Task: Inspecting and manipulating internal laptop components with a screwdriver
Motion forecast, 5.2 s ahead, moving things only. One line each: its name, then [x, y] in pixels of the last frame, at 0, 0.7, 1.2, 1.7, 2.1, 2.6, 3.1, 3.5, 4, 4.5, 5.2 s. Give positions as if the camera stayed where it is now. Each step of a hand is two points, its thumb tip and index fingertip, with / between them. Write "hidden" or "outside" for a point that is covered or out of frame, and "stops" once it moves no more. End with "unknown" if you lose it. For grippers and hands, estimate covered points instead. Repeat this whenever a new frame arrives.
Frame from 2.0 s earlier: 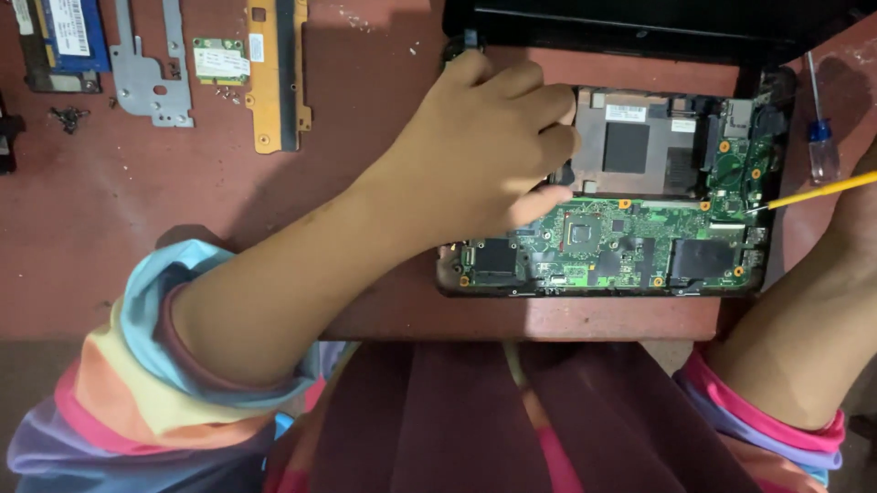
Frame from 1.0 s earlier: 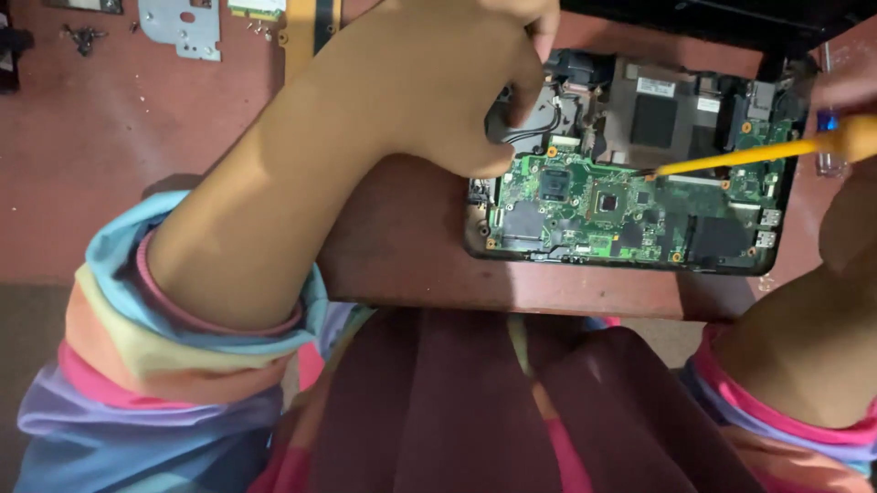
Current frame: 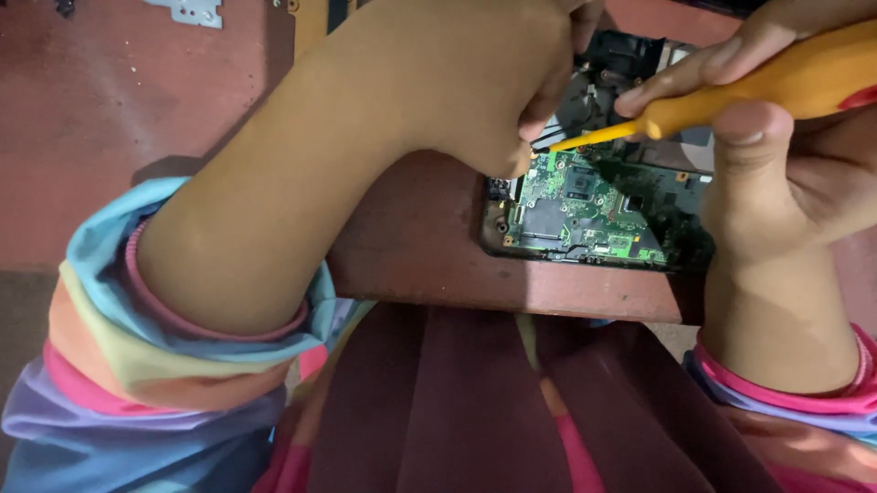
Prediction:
yellow screwdriver with red cap: [726, 103] [678, 142] [696, 122] [707, 94] [666, 130] [699, 89] [780, 108] [717, 97] [807, 109] [713, 93] [789, 99]
left hand: [508, 142]/[506, 135] [521, 145]/[511, 129] [516, 157]/[520, 141] [504, 137]/[548, 106] [504, 135]/[561, 129] [501, 138]/[562, 126] [502, 138]/[542, 140] [505, 143]/[541, 140] [498, 140]/[531, 145] [503, 142]/[539, 140] [502, 142]/[531, 144]
right hand: [752, 115]/[727, 66] [659, 153]/[708, 74] [783, 156]/[749, 109] outside/[754, 36] outside/[748, 133] outside/[730, 51] [854, 143]/[717, 142] [867, 109]/[739, 33] outside/[755, 140] [866, 109]/[736, 67] [848, 145]/[729, 130]

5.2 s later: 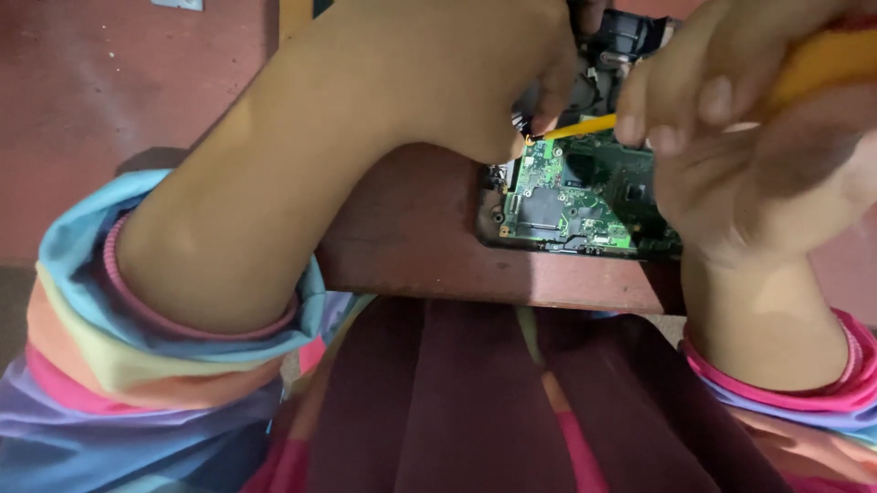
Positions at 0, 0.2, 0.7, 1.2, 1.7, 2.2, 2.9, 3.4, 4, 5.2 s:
yellow screwdriver with red cap: [795, 75] [711, 78] [809, 79] [704, 77] [719, 105] [703, 75] [690, 117] [694, 110] [693, 101] [842, 42]
left hand: [497, 130]/[527, 132] [499, 126]/[533, 128] [498, 128]/[528, 128] [507, 135]/[520, 136] [499, 134]/[528, 136] [499, 135]/[528, 131] [503, 142]/[519, 141] [510, 143]/[528, 130] [509, 132]/[521, 126] [539, 133]/[560, 124]
right hand: [858, 122]/[732, 112] [859, 92]/[735, 28] outside/[769, 76] [844, 109]/[728, 27] [858, 142]/[755, 101] [855, 83]/[739, 29] [793, 174]/[749, 61] [836, 124]/[739, 69] [754, 128]/[770, 35] outside

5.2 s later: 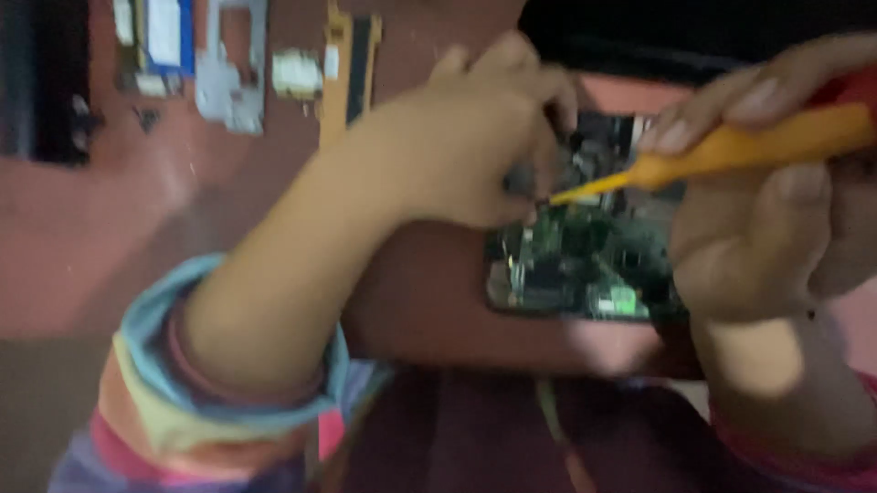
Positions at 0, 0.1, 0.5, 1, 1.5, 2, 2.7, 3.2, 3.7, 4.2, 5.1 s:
yellow screwdriver with red cap: [719, 151] [744, 155] [795, 141] [799, 155] outside [829, 277] [760, 272] [764, 266] [800, 275] [793, 274] [803, 278]
left hand: [520, 216]/[536, 208] [523, 214]/[535, 209] [517, 232]/[520, 225] [246, 212]/[255, 194] [234, 207]/[249, 189] [242, 206]/[254, 191] [272, 207]/[279, 178] [278, 203]/[287, 198] [250, 179]/[234, 165] [311, 271]/[295, 234] [129, 137]/[119, 132]
right hand: [802, 174]/[756, 131] [839, 173]/[832, 103] outside outside outside outside [845, 282]/[837, 246] [858, 271]/[841, 234] outside/[868, 242] outside outside

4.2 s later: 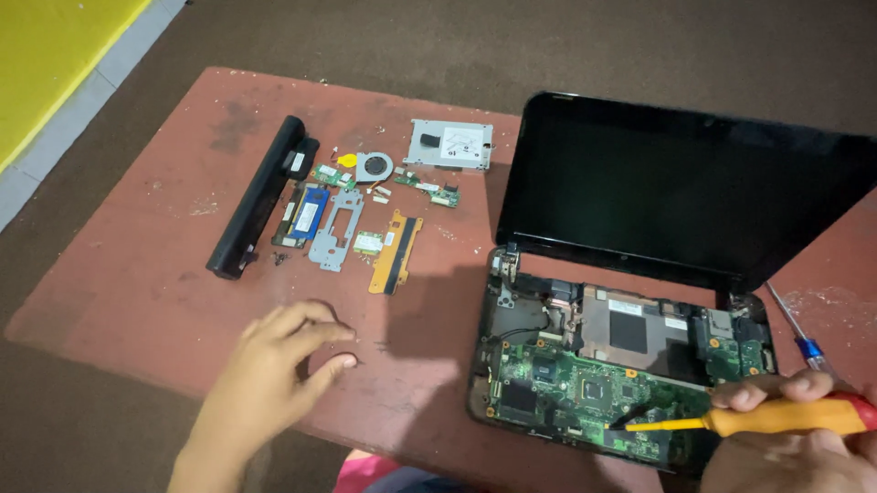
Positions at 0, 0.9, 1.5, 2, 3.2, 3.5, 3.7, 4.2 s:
yellow screwdriver with red cap: [747, 419] [751, 420] [744, 403] [549, 394] [507, 396] [473, 403] [492, 385] [476, 395]
left hand: [348, 360]/[345, 333] [274, 263]/[270, 261] [467, 401]/[447, 325] [478, 436]/[490, 361] [475, 432]/[486, 363] [475, 430]/[485, 364] [478, 437]/[488, 365] [487, 436]/[488, 364]
right hand: [873, 422]/[818, 396] outside/[866, 402] [832, 406]/[842, 374] [573, 417]/[608, 377] [497, 428]/[559, 379] [491, 412]/[487, 383] [498, 397]/[493, 373] [487, 399]/[465, 359]

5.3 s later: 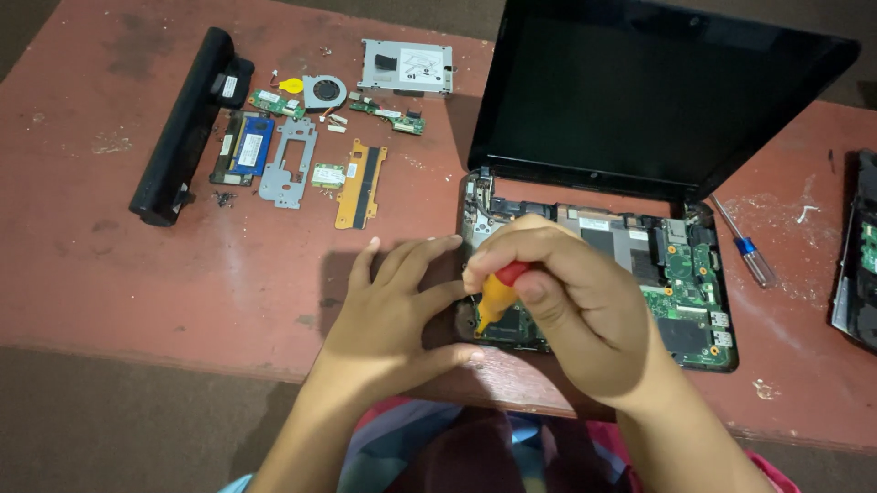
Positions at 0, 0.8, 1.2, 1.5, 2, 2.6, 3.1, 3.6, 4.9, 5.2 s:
yellow screwdriver with red cap: [496, 296] [508, 286] [522, 294] [522, 285] [516, 284] [507, 283] [535, 291] [518, 285] [529, 277] [510, 281]
right hand: [522, 283]/[473, 271] [529, 281]/[537, 246] [548, 276]/[497, 272] [521, 298]/[538, 259] [547, 273]/[492, 255] [535, 286]/[505, 253] [545, 303]/[529, 267] [558, 276]/[508, 254] [518, 287]/[530, 255] [529, 282]/[507, 251]

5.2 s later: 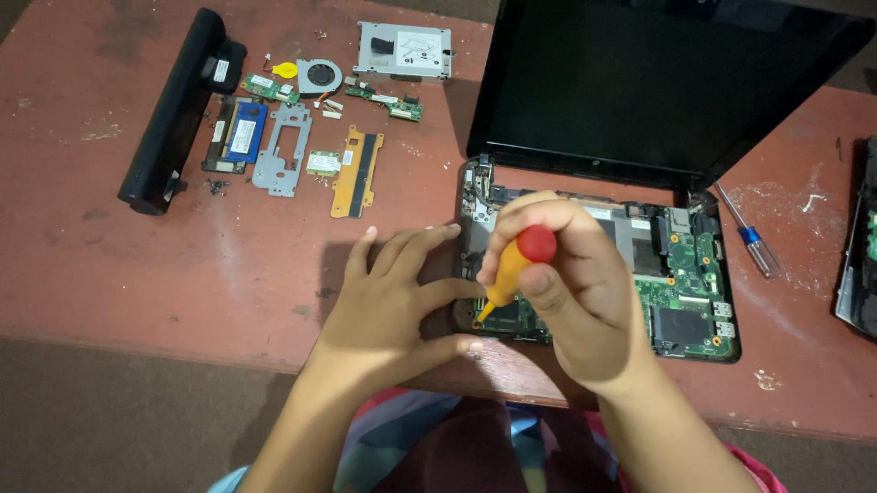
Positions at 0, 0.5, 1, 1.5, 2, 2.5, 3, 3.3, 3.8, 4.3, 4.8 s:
yellow screwdriver with red cap: [511, 270] [533, 274] [506, 278] [512, 281] [564, 254] [574, 249] [672, 251] [716, 268] [713, 274] [791, 268] [823, 333]
tiny dark screw: [477, 323] [472, 323] [471, 323] [473, 323] [474, 310] [473, 304] hidden hidden hidden hidden hidden
left hand: [480, 346]/[481, 292] [483, 346]/[479, 291] [482, 345]/[483, 294] [481, 346]/[482, 293] [478, 348]/[483, 292] [476, 329]/[478, 304] [367, 253]/[374, 238] [241, 195]/[238, 188] [232, 195]/[228, 182] [505, 334]/[483, 236] [522, 342]/[519, 263]
right hand: [531, 270]/[508, 239] [557, 274]/[526, 260] [525, 285]/[510, 236] [526, 287]/[526, 257] [583, 257]/[608, 215] [610, 242]/[638, 202] [726, 245]/[762, 217] [788, 262]/[824, 236] [783, 266]/[819, 241] outside outside

